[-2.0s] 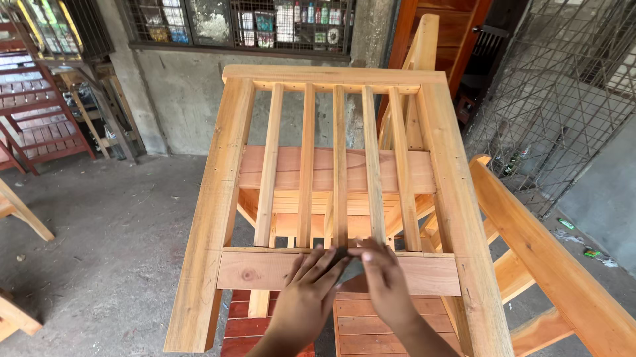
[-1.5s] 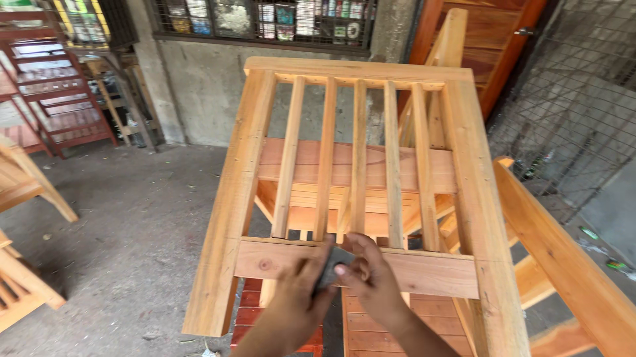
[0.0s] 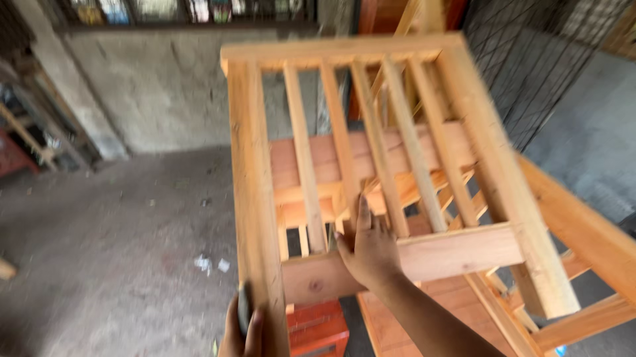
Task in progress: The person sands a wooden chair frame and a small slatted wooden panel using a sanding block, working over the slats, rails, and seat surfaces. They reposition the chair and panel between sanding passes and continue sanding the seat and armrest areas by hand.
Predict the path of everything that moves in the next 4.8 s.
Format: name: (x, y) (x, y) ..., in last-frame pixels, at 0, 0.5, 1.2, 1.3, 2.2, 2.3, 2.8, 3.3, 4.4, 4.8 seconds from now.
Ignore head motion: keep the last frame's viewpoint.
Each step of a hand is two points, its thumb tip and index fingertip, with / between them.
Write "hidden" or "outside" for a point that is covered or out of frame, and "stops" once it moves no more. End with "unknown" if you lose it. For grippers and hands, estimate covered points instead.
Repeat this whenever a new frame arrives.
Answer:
dark gray folded sandpaper: (243, 309) (246, 190) (311, 236) (315, 240) outside outside outside outside outside outside
left hand: (259, 300)/(240, 281) (267, 198)/(237, 166) (331, 260)/(340, 236) (334, 263)/(346, 241) outside outside outside outside outside outside
right hand: (341, 233)/(369, 195) (345, 222)/(362, 211) (365, 248)/(378, 216) (374, 254)/(382, 223) outside outside outside outside outside outside

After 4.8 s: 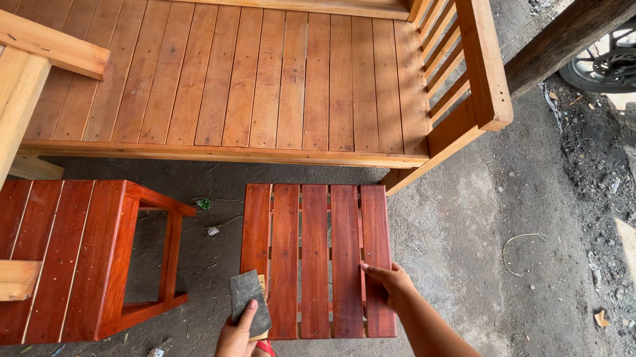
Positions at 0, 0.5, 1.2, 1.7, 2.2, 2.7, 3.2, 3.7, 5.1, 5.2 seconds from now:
light wooden slatted armchair: (25, 109) (25, 109) (25, 109) outside outside outside outside outside outside outside
dark gray folded sandpaper: (249, 302) (238, 289) hidden hidden hidden hidden hidden hidden hidden hidden
small red slatted wooden stool: (316, 261) (325, 260) (139, 343) stops
left hand: (258, 286)/(259, 288) (242, 281)/(239, 268) unknown
right hand: (357, 258)/(368, 257) (360, 250)/(396, 237) outside unknown

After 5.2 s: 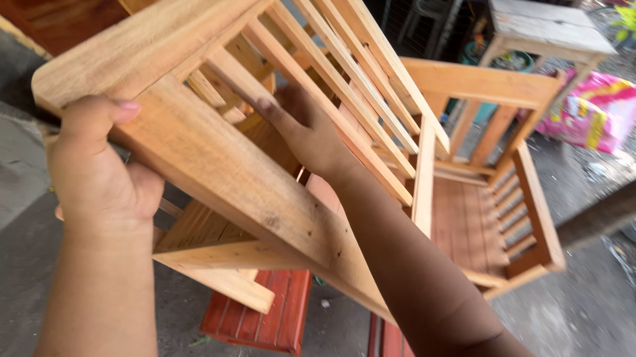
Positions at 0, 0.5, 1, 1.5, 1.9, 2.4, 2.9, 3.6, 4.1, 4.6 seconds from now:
light wooden slatted armchair: (253, 169) (276, 197) (394, 216) (386, 205) (382, 208) (379, 206) (370, 190) (374, 185) stops
dark gray folded sandpaper: (28, 114) (287, 143) (564, 305) (570, 339) (577, 339) (583, 349) (517, 243) outside (593, 301) (553, 211)
left hand: (120, 108)/(107, 71) (384, 182)/(344, 134) (628, 341)/(599, 291) (599, 349)/(585, 304) (609, 349)/(590, 303) outside/(592, 317) (545, 264)/(508, 225) (581, 319)/(582, 345) (563, 272)/(550, 267) (567, 214)/(546, 180)
right hand: (252, 91)/(266, 82) (395, 87)/(357, 111) (578, 245)/(555, 252) (563, 261)/(541, 274) (569, 262)/(547, 278) (590, 273)/(559, 286) (583, 270)/(587, 277) outside (561, 307)/(593, 268) (525, 240)/(552, 208)

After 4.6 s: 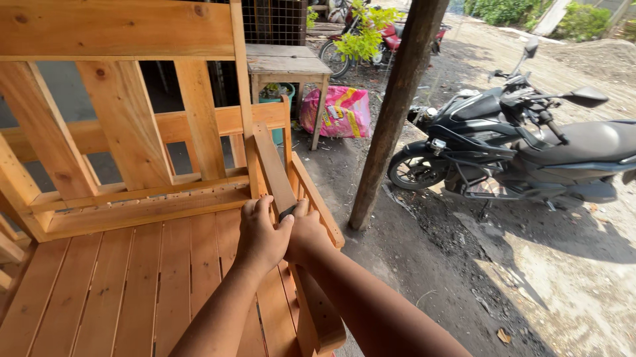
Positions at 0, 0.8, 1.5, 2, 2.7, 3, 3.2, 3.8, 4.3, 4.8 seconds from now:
dark gray folded sandpaper: (289, 212) (273, 144) (278, 168) (291, 220) (316, 287) (302, 290) (287, 276) (282, 247) (256, 156) (271, 195)
left hand: (290, 212)/(269, 191) (250, 208)/(242, 194) (259, 223)/(249, 208) (288, 272)/(274, 252) (282, 338)/(279, 321) (295, 299)/(282, 277) (272, 278)/(259, 229) (286, 250)/(254, 230) (269, 147)/(251, 165) (295, 201)/(254, 176)
right hand: (278, 247)/(290, 209) (257, 145)/(284, 141) (264, 173)/(288, 172) (273, 229)/(301, 221) (322, 274)/(344, 275) (309, 271)/(311, 268) (306, 256)/(311, 257) (291, 225)/(277, 231) (287, 242)/(279, 231) (300, 228)/(286, 226)

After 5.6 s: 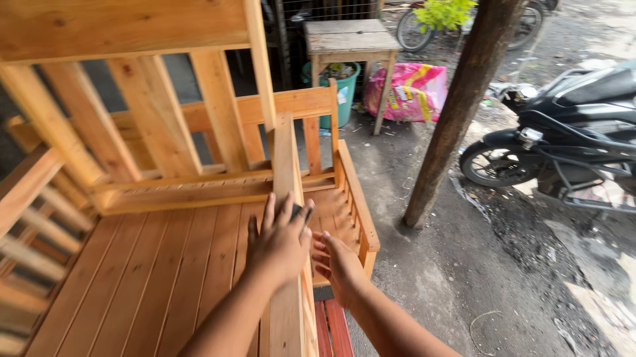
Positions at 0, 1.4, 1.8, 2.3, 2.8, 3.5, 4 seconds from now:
dark gray folded sandpaper: (297, 213) (305, 288) (309, 275) (300, 301) (300, 330) outside (289, 325)
left hand: (308, 230)/(310, 199) (313, 315)/(312, 286) (313, 302)/(312, 294) (311, 336)/(304, 301) outside/(305, 337) outside/(283, 340) (286, 349)/(284, 312)
right hand: (323, 231)/(310, 232) (319, 262)/(298, 277) (323, 262)/(292, 284) (312, 269)/(292, 283) (301, 272)/(291, 282) (302, 271)/(291, 280) (311, 271)/(303, 281)

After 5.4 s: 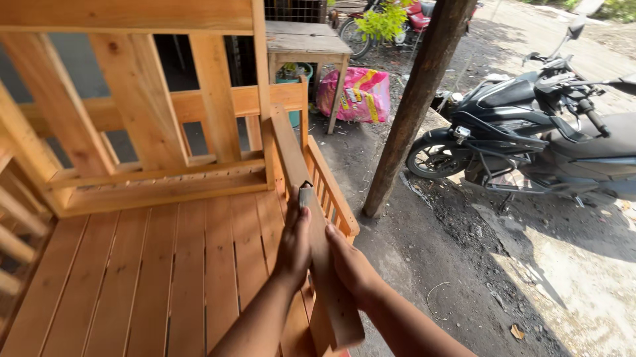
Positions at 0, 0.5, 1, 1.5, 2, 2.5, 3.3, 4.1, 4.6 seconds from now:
dark gray folded sandpaper: (304, 195) (302, 329) (244, 304) (284, 267) (288, 266) (289, 241) (285, 276) (304, 281) (296, 258)
left hand: (304, 205)/(297, 182) (295, 344)/(301, 317) (272, 326)/(283, 308) (299, 291)/(318, 274) (286, 277)/(304, 273) (282, 242)/(289, 241) (254, 250)/(258, 247) (259, 235)/(263, 230) (259, 238)/(262, 232)
right hand: (330, 232)/(318, 225) (332, 258)/(344, 232) (276, 299)/(304, 280) (295, 310)/(325, 290) (292, 309)/(318, 284) (284, 306)/(313, 282) (283, 305)/(282, 270) (290, 305)/(304, 279) (290, 289)/(291, 255)

